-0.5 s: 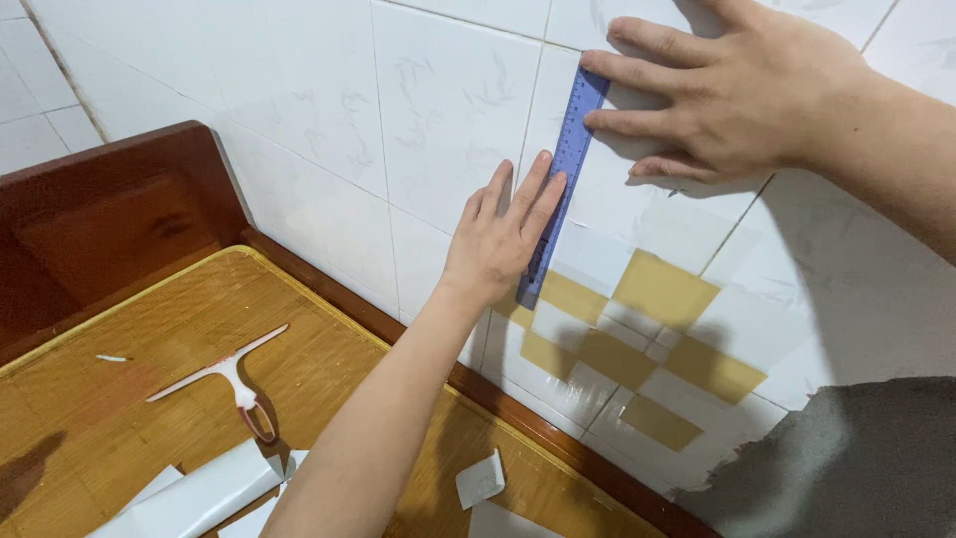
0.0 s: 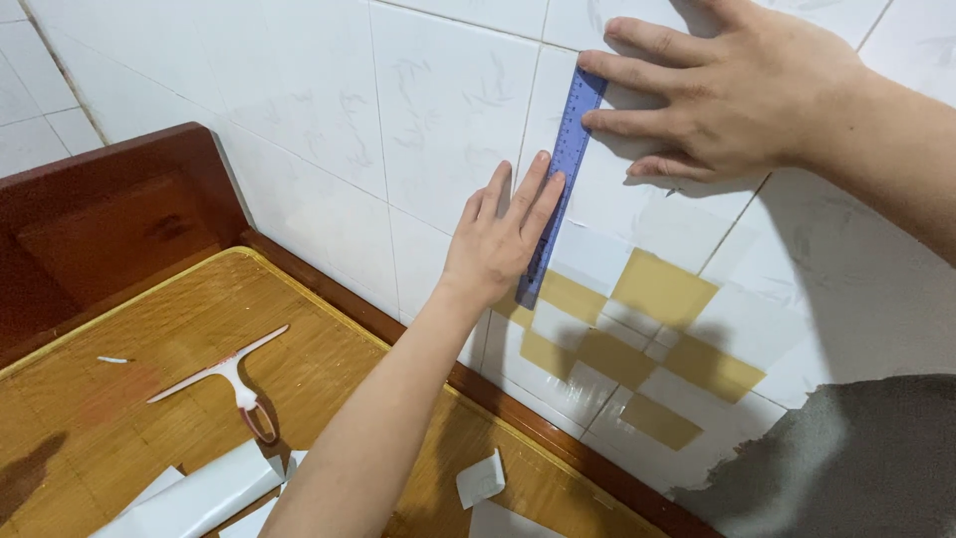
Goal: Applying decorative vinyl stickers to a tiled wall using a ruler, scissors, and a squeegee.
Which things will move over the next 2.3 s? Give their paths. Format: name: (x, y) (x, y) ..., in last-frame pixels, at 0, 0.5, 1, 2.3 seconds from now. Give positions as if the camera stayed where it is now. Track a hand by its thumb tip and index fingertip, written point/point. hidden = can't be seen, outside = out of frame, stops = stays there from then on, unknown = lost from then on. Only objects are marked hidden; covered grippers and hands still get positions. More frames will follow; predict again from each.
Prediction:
blue plastic ruler: (560, 182) (561, 181) (562, 180) (552, 261)
left hand: (531, 212)/(558, 175) (534, 238)/(553, 188) (533, 227)/(552, 187) (602, 316)/(547, 256)
right hand: (637, 178)/(591, 118) (635, 176)/(587, 121) (632, 172)/(589, 120) (636, 419)/(612, 376)

